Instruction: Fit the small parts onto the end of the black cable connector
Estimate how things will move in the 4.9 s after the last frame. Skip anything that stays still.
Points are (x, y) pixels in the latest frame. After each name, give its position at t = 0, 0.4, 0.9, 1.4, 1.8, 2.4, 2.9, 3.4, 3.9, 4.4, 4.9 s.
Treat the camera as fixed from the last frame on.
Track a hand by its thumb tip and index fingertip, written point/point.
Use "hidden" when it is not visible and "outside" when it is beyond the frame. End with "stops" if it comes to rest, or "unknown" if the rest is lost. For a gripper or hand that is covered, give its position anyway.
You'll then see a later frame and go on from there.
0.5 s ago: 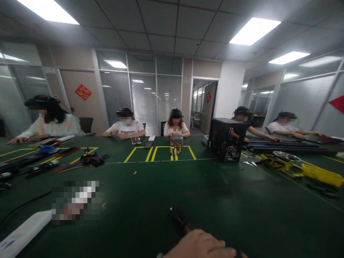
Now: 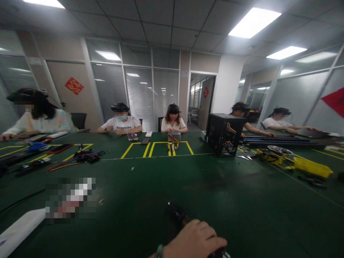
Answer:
black corded electric screwdriver with cable connector: (191, 226) (186, 221) (147, 200) (148, 205) (150, 209) (159, 201) stops
left hand: outside/(228, 243) (214, 251)/(210, 218) (169, 204)/(167, 189) (174, 204)/(171, 195) (179, 204)/(178, 201) (185, 202)/(183, 201) stops

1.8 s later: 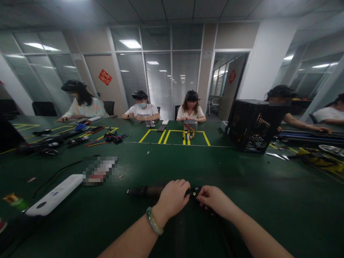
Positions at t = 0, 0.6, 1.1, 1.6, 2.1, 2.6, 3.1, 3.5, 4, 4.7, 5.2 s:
black corded electric screwdriver with cable connector: (161, 192) (169, 187) stops

